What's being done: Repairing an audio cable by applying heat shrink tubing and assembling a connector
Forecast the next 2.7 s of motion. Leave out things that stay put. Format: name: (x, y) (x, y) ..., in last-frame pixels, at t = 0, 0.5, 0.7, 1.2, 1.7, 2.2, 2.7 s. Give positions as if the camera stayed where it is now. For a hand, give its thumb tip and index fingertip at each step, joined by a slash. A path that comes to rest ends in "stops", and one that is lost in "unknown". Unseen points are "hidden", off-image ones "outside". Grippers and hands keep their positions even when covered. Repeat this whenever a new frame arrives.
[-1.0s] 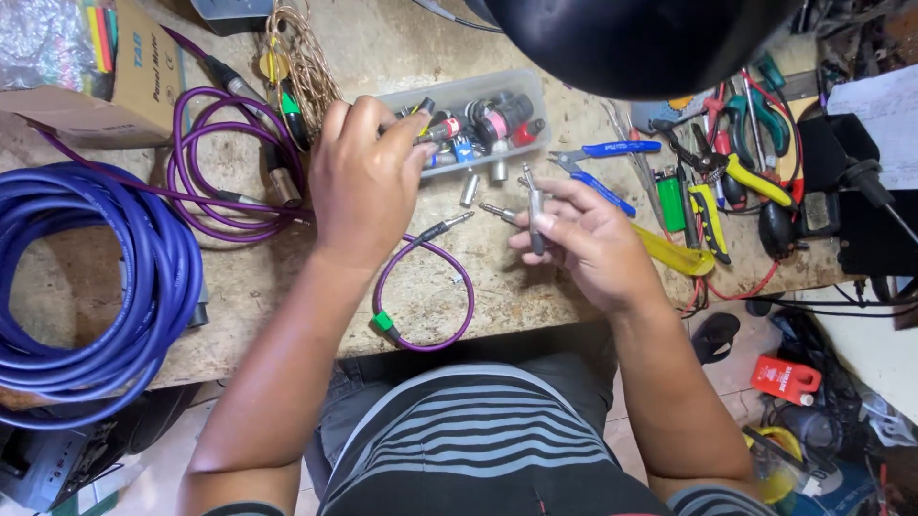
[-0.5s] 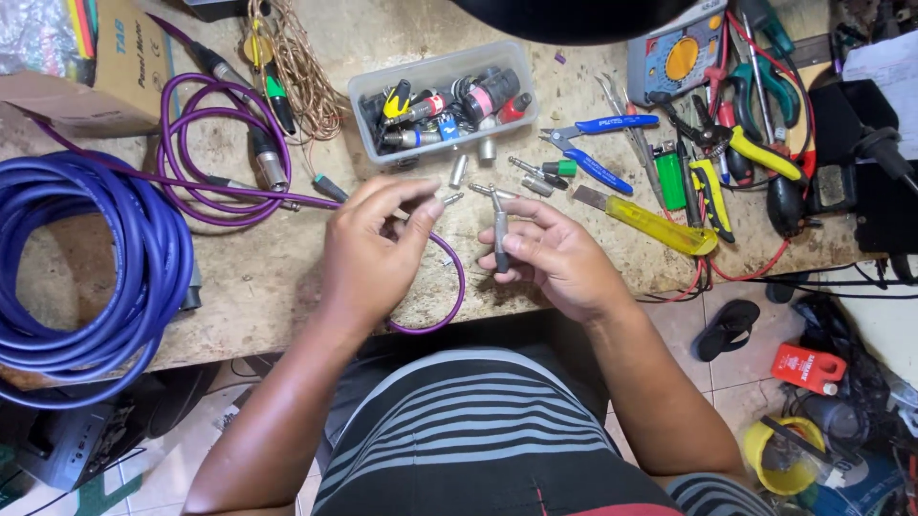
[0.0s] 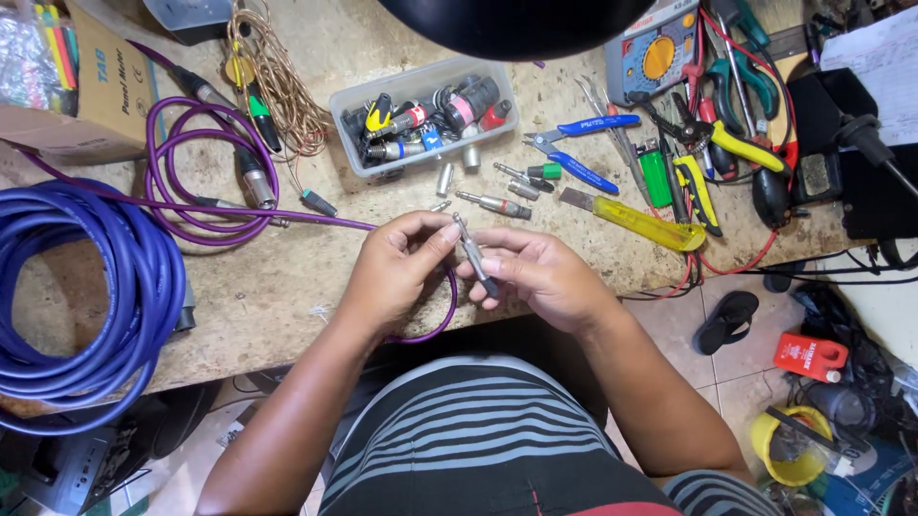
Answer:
silver jack plug with dark sleeve: (475, 258) hidden hidden hidden (409, 92) stops
silver jack plug with red band: (402, 122) (399, 128) (400, 128) (411, 105) (447, 149) (465, 297) (506, 261)
left hand: (453, 225)/(460, 219) (386, 153)/(380, 132) (373, 135)/(369, 131) (368, 121)/(360, 109) (410, 138)/(420, 115) (453, 280)/(461, 279) (391, 177)/(387, 163)
right hand: (483, 266)/(466, 240) (477, 94)/(477, 90) (404, 88)/(418, 99) (428, 116)/(417, 102) (486, 161)/(465, 156) (477, 310)/(471, 321) (499, 271)/(503, 250)

